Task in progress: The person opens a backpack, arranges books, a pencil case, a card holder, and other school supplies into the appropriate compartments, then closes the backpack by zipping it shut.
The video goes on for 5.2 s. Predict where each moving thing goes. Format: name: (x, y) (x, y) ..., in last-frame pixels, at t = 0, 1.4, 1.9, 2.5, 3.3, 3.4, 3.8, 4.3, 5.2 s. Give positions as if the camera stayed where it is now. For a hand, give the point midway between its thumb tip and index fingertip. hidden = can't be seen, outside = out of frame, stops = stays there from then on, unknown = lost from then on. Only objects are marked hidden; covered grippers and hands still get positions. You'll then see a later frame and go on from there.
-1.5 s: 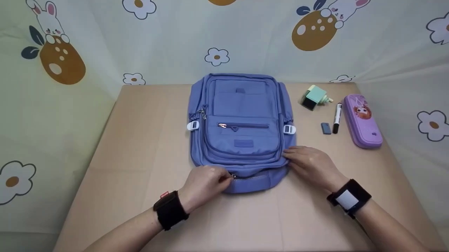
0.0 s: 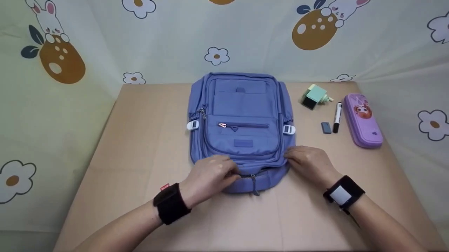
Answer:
left hand: (235, 176) (216, 166) (217, 166) (216, 167) (241, 169) (245, 170) (243, 170) (242, 171) (258, 172)
right hand: (283, 160) (254, 187) (262, 182) (278, 176) (276, 176) (276, 176) (280, 176) (289, 168) (291, 166)

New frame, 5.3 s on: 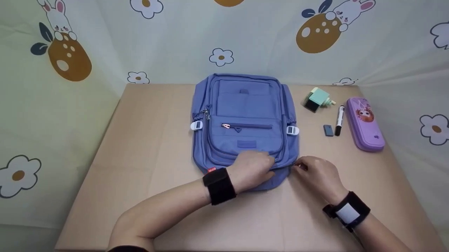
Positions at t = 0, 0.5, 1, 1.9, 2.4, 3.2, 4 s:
left hand: (267, 173) (269, 168) (268, 167) (285, 165) (282, 162) (280, 165) (279, 165)
right hand: (292, 168) (295, 168) (301, 159) (302, 153) (302, 150) (296, 130) (299, 126)

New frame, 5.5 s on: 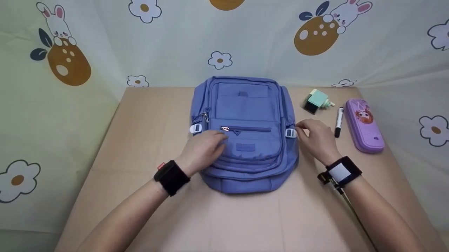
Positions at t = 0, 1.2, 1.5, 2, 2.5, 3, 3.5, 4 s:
left hand: (223, 142) (199, 117) (199, 116) (199, 116) (199, 116) (198, 125) stops
right hand: (293, 129) (223, 119) (212, 123) (203, 150) (204, 152) (204, 152) (210, 155) (220, 169)

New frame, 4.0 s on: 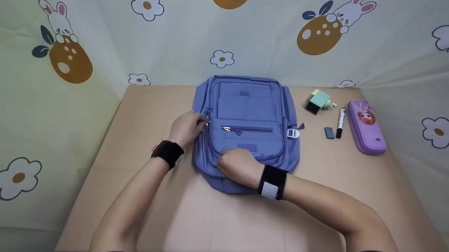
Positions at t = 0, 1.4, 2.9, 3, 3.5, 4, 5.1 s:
left hand: (202, 125) (199, 135) (198, 148) (198, 147) (197, 147) (198, 151) (200, 159)
right hand: (221, 168) (230, 170) (239, 169) (240, 169) (253, 173) (255, 168) (264, 170)

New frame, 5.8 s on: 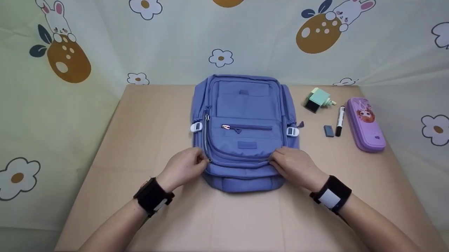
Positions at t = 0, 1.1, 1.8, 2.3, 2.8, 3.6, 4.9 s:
left hand: (203, 164) (216, 170) (225, 172) (237, 174) (220, 162) (212, 163) (212, 163)
right hand: (268, 164) (277, 164) (275, 163) (275, 163) (275, 163) (272, 163) (251, 167)

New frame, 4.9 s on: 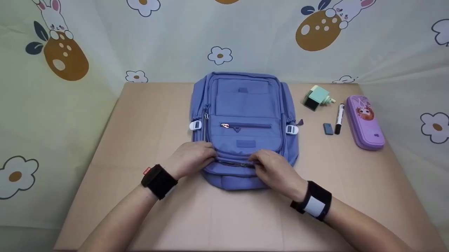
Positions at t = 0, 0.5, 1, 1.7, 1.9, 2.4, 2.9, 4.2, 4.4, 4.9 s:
left hand: (211, 161) (211, 162) (225, 167) (229, 165) (228, 165) (234, 167) (256, 163) (260, 164) (266, 163) (277, 162)
right hand: (251, 165) (263, 166) (262, 168) (267, 169) (278, 166) (286, 162) (286, 159) (287, 146) stops

